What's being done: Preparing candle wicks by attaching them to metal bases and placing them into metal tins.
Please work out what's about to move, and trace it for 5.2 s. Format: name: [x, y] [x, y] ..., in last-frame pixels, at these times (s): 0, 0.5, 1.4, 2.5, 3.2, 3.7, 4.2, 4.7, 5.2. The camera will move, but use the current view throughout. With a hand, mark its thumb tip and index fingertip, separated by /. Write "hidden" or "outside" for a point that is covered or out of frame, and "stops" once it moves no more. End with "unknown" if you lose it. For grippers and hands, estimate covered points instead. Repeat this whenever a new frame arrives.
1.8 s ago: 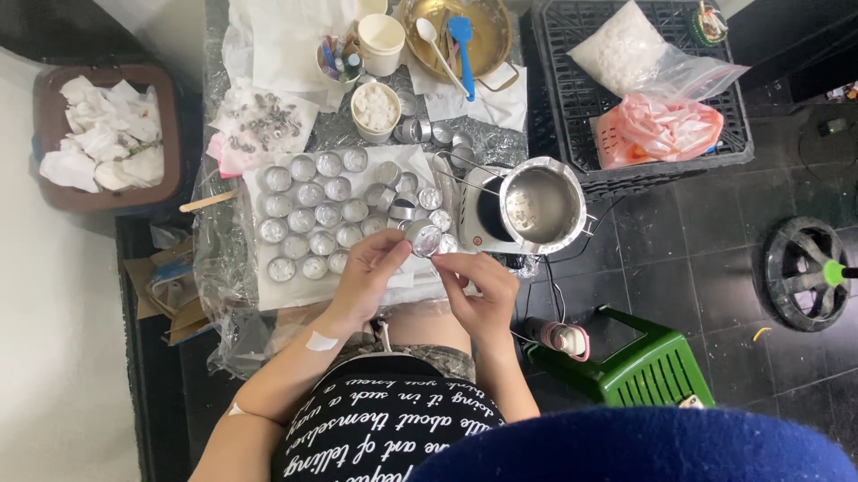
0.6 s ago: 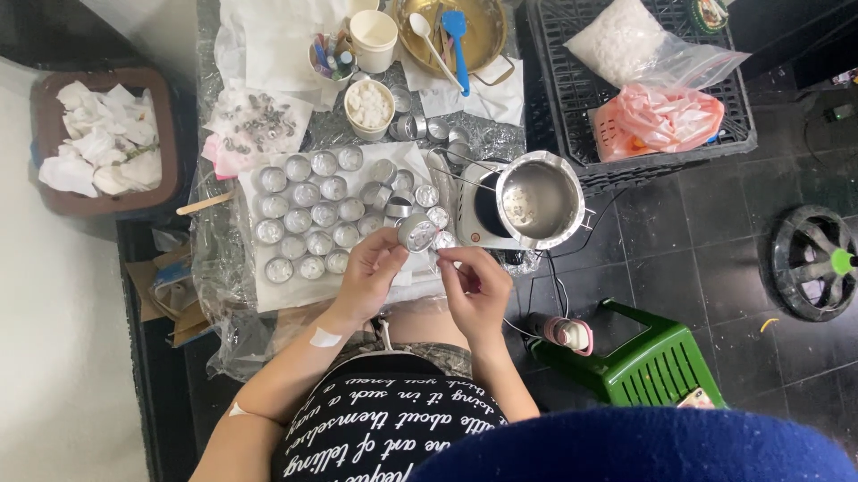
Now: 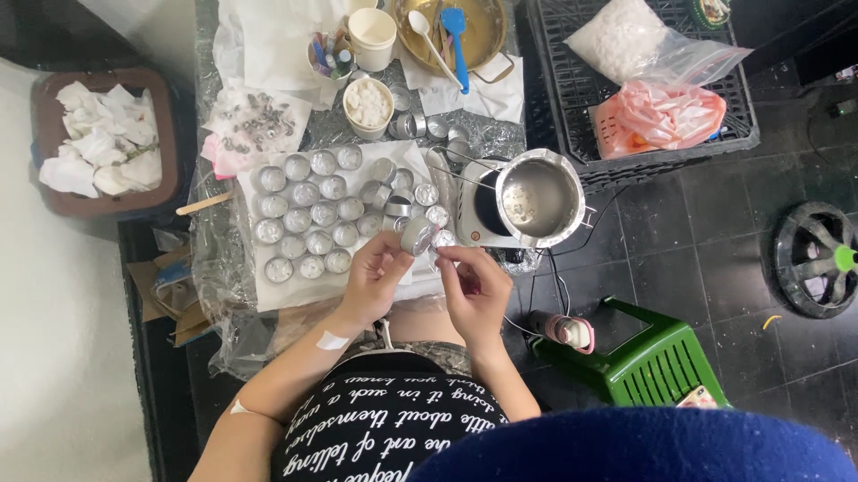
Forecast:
small round metal tin: [417, 236] [422, 243] [399, 251] [367, 255] hidden hidden hidden hidden hidden
small round metal tin: [369, 225] [369, 225] hidden [374, 223] [400, 232] [399, 238] [398, 238] [397, 242] [392, 247]
left hand: [410, 258]/[411, 251] [412, 263]/[413, 260] [389, 267]/[387, 257] [368, 233]/[365, 228] [376, 233]/[393, 227] [393, 244]/[402, 232] [391, 241]/[402, 230] [398, 249]/[400, 237] [402, 252]/[403, 242]
right hand: [440, 261]/[442, 250] [447, 257]/[450, 247] [555, 217]/[550, 193] [538, 216]/[530, 215] [425, 250]/[416, 218] [427, 250]/[426, 227] [424, 250]/[422, 232] [425, 251]/[418, 240] [422, 260]/[418, 240]

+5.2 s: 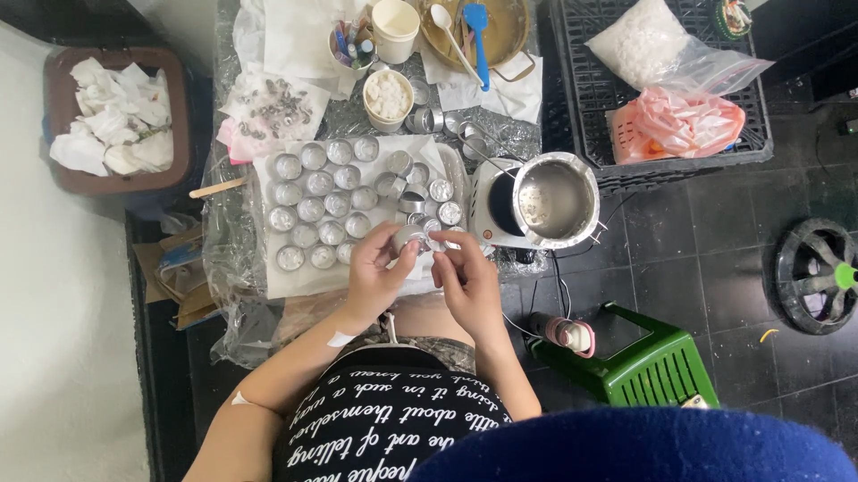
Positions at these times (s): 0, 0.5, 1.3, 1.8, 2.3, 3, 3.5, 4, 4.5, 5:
small round metal tin: [410, 241] [408, 244] [413, 256] [411, 260] [409, 254] [402, 244] [414, 252] [483, 213] [535, 208] [561, 201]
left hand: [418, 247]/[419, 237] [416, 251]/[417, 242] [419, 264]/[415, 256] [417, 270]/[417, 266] [417, 264]/[416, 260] [404, 261]/[409, 241] [411, 261]/[418, 254] [474, 235]/[476, 223] [531, 232]/[534, 217] [552, 221]/[562, 202]
right hand: [437, 256]/[435, 236] [437, 256]/[429, 243] [442, 261]/[434, 255] [436, 264]/[430, 255] [584, 200]/[590, 201] [572, 201]/[568, 181] [483, 238]/[483, 235] [505, 247]/[510, 246] [535, 240]/[551, 223] [569, 230]/[578, 219]

